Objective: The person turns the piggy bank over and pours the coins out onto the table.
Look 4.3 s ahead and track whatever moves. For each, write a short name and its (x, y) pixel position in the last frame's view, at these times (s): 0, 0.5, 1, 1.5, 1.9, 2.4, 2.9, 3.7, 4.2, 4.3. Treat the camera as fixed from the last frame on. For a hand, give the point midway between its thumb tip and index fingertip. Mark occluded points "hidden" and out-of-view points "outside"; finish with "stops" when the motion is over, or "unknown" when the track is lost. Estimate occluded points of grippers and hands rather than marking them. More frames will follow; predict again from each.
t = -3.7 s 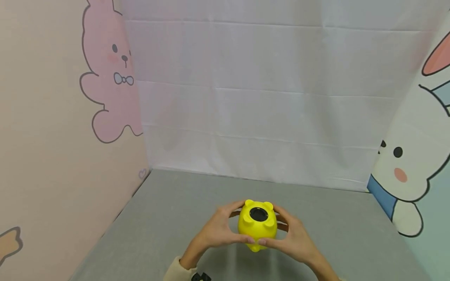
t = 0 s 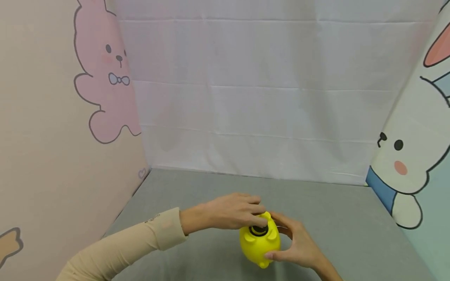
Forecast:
yellow piggy bank: (260, 240) (259, 238) (259, 238) (260, 237) (261, 236) (259, 236) (256, 235) (257, 235) (255, 227) (257, 227)
round black plug: (259, 226) (256, 224) (253, 214) (237, 199) (214, 191) (194, 193) (182, 195) (182, 197) (181, 190) (181, 188)
left hand: (258, 224) (255, 220) (251, 211) (233, 198) (212, 191) (191, 193) (177, 196) (177, 198) (206, 189) (214, 190)
right hand: (264, 231) (263, 229) (263, 230) (263, 229) (264, 230) (263, 229) (260, 228) (261, 228) (260, 220) (261, 221)

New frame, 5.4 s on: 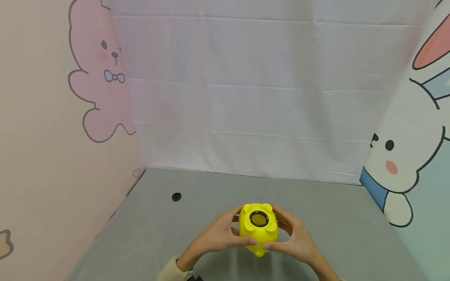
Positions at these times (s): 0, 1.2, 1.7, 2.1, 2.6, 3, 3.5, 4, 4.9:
yellow piggy bank: (258, 229) (253, 219) (253, 220) (255, 218) (255, 220) (254, 219) (255, 219) (254, 217) (256, 222)
left hand: (255, 223) (249, 216) (247, 221) (248, 218) (241, 209) (243, 208) (247, 208) (245, 207) (247, 211)
right hand: (264, 223) (268, 218) (263, 213) (264, 211) (263, 213) (262, 213) (263, 214) (270, 212) (262, 214)

